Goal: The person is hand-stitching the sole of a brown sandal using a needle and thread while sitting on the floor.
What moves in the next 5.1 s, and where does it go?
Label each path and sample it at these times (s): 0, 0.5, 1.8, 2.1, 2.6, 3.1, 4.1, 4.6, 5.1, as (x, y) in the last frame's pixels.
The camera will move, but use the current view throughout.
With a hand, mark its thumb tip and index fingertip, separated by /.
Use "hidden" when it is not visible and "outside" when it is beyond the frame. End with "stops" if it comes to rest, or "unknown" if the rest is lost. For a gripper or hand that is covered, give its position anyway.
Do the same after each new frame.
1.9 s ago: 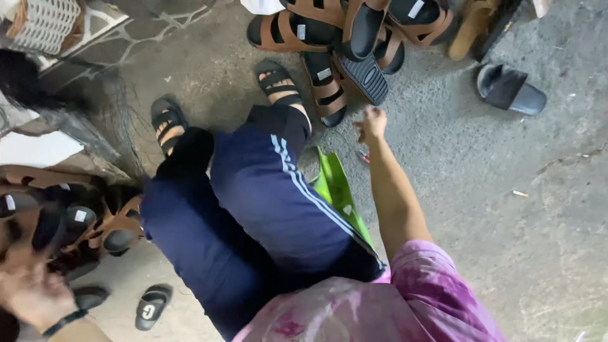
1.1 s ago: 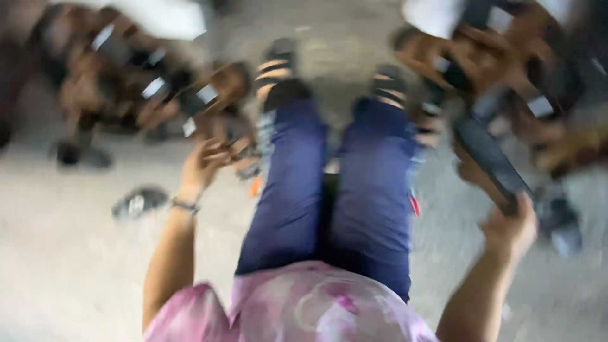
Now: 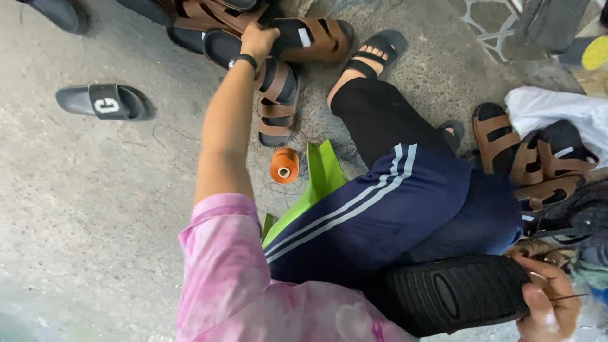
brown sandal with black sole: (451, 294) (454, 297) (429, 277) (435, 277) (458, 281) (459, 278) (459, 263) (460, 279) (468, 285)
brown sandal with white sticker: (308, 40) (324, 40) (247, 49) stops
wooden-handled stitching awl: (561, 298) (565, 310) (492, 275) (501, 245) outside outside (424, 310) (430, 323) (433, 326)
orange-brown stitching thread: hidden hidden hidden (323, 294) (412, 279) (419, 271) (425, 282) (408, 313) (419, 294)
left hand: (269, 46)/(268, 28) (269, 68)/(262, 55) (348, 264)/(375, 263) outside/(411, 300) (408, 328)/(435, 299) (408, 318)/(437, 292) (411, 320)/(437, 290) (399, 338)/(393, 330) (389, 322)/(403, 312)
right hand: (528, 282)/(523, 259) (539, 291)/(532, 264) (458, 270)/(500, 247) (463, 241)/(497, 219) outside/(439, 338) outside/(429, 328) (414, 310)/(428, 305) (421, 321)/(433, 317) outside

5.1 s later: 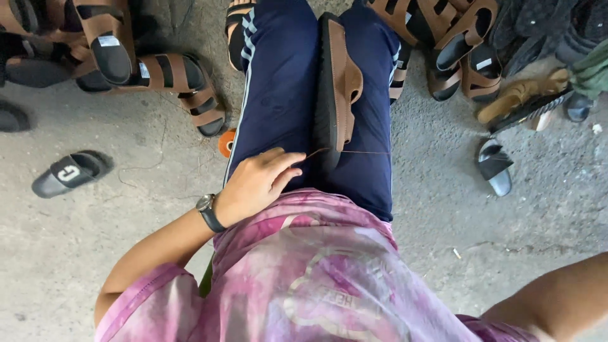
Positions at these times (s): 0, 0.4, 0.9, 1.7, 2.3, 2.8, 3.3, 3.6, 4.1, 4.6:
brown sandal with black sole: (337, 91) (334, 87) (336, 85) (325, 82) (330, 76) (344, 89) (336, 122) (330, 132) (331, 124) (331, 124)
wooden-handled stitching awl: (356, 161) (366, 166) (366, 150) (343, 152) (383, 162) (369, 193) (361, 204) (357, 210) (360, 201) (357, 189)
orange-brown stitching thread: (347, 151) (337, 154) (311, 151) (329, 150) (343, 149) (320, 153) (330, 183) (334, 198) (308, 151) (311, 181)
left hand: (300, 171)/(307, 156) (328, 172)/(322, 123) (328, 162)/(323, 117) (311, 168)/(318, 164) (329, 155)/(346, 155) (358, 206)/(356, 213) (335, 190)/(346, 158) (307, 194)/(292, 194) (293, 70)/(291, 108) (324, 197)/(317, 156)
right hand: (557, 179)/(556, 163) (377, 178)/(367, 161) (370, 148)/(337, 136) (336, 160)/(344, 150) (389, 173)/(364, 152) (354, 200)/(348, 186) unknown

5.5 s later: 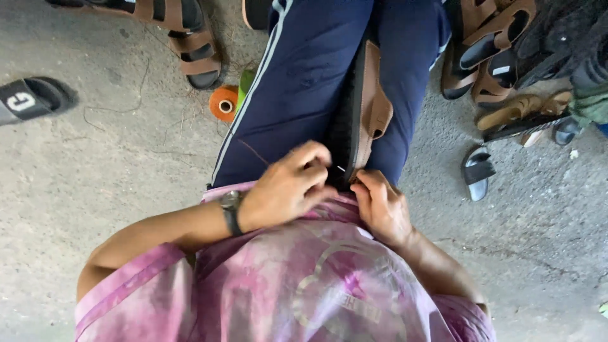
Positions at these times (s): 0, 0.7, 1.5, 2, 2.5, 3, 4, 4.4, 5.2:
brown sandal with black sole: (365, 112) (378, 107) (378, 116) (378, 114) (365, 116) (373, 106) (368, 102) (371, 105) (378, 106)
wooden-handled stitching awl: (357, 178) (407, 190) (374, 196) (375, 188) (380, 187) (385, 185) (356, 171) (362, 174) (381, 184)
orange-brown stitching thread: (255, 154) (380, 177) (358, 186) (358, 186) (360, 186) (348, 134) (274, 124) (343, 172) (367, 175)
left hand: (337, 190)/(327, 181) (354, 181)/(368, 177) (356, 201)/(346, 203) (354, 192)/(336, 199) (336, 190)/(315, 172) (369, 67)/(361, 103) (348, 176)/(340, 149) (341, 177)/(339, 159) (357, 205)/(338, 186)
right hand: (352, 184)/(359, 170) (405, 189)/(375, 178) (383, 202)/(372, 194) (384, 192)/(368, 183) (480, 196)/(480, 187) (366, 183)/(357, 180) (355, 176)/(356, 163) (365, 182)/(362, 164) unknown

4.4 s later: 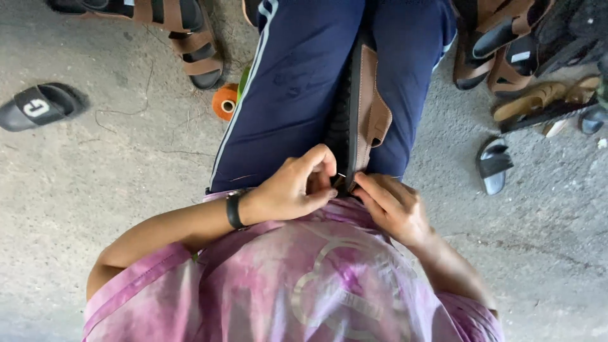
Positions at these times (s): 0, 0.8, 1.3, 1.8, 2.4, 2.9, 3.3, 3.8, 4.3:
brown sandal with black sole: (364, 114) (367, 116) (358, 105) (363, 110) (361, 107) (360, 117) (360, 125) (366, 127) (367, 125)
wooden-handled stitching awl: (357, 183) (377, 194) (390, 200) (378, 177) (356, 174) (385, 200) (368, 207) (375, 199) hidden
orange-brown stitching thread: (336, 182) (361, 186) (354, 179) (266, 128) (255, 143) (254, 174) (266, 165) (272, 169) (363, 193)
left hand: (335, 187)/(332, 169) (350, 216)/(331, 197) (361, 108)/(370, 138) (335, 171)/(340, 131) (339, 183)/(320, 165) (342, 187)/(340, 177) (341, 212)/(333, 216) (355, 215)/(351, 212) (340, 214)/(342, 187)

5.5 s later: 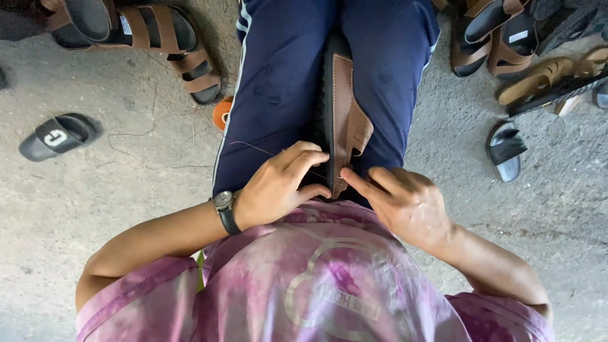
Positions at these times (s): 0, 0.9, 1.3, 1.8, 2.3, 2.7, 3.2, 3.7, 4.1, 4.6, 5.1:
wooden-handled stitching awl: (369, 181) (348, 181) (369, 199) (373, 194) (376, 189) (364, 173) (348, 174) (376, 182) (361, 188) (390, 189) (379, 186)
orange-brown stitching thread: (266, 152) (332, 183) (264, 166) (342, 197) (320, 150) (260, 133) (259, 148) (246, 176) (262, 166) (355, 177) (316, 143)
left hand: (333, 192)/(329, 156) (323, 190)/(319, 167) (341, 202)/(334, 206) (328, 194)/(313, 176) (325, 61)/(325, 110) (328, 189)/(323, 143) (336, 185)/(322, 158) (331, 184)/(326, 163) (337, 200)/(335, 200) (328, 180)/(311, 183) (302, 56)/(296, 93)
right hand: (372, 186)/(342, 171) (351, 188)/(343, 172) (382, 201)/(361, 196) (366, 218)/(359, 186) (353, 183)/(344, 182) (371, 176)/(343, 166) (353, 179)/(343, 168) (379, 185)/(353, 169) (378, 197)/(363, 187) (393, 202)/(390, 167) (357, 180)/(349, 168)

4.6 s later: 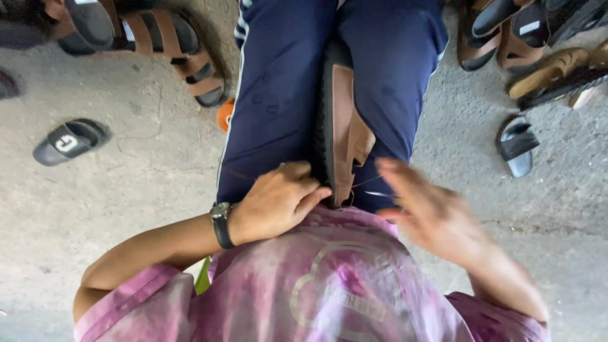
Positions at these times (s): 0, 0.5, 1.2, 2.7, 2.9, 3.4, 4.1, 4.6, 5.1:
brown sandal with black sole: (346, 128) (346, 125) (347, 125) (348, 127) (347, 130) (348, 130) (334, 157) (359, 138) (328, 128)
wooden-handled stitching awl: (391, 198) (380, 196) (364, 174) hidden (381, 202) (394, 190) hidden hidden (364, 146)
orange-brown stitching thread: (357, 185) (317, 153) (256, 150) (359, 186) (353, 192) (315, 129) (305, 175) stops
left hand: (328, 191)/(312, 193) (301, 72)/(295, 108) (340, 191)/(332, 152) (336, 197)/(321, 155) (330, 187)/(321, 202) (311, 41)/(301, 61) (342, 119)/(355, 108) (358, 172)/(355, 97) (324, 181)/(322, 130)
right hand: (395, 211)/(391, 177) (358, 189)/(350, 178) (368, 185)/(348, 173) (537, 171)/(524, 163) (364, 212)/(364, 176) (369, 190)/(361, 175) (343, 174)/(342, 173) (393, 207)/(392, 190) (357, 136)/(357, 134)

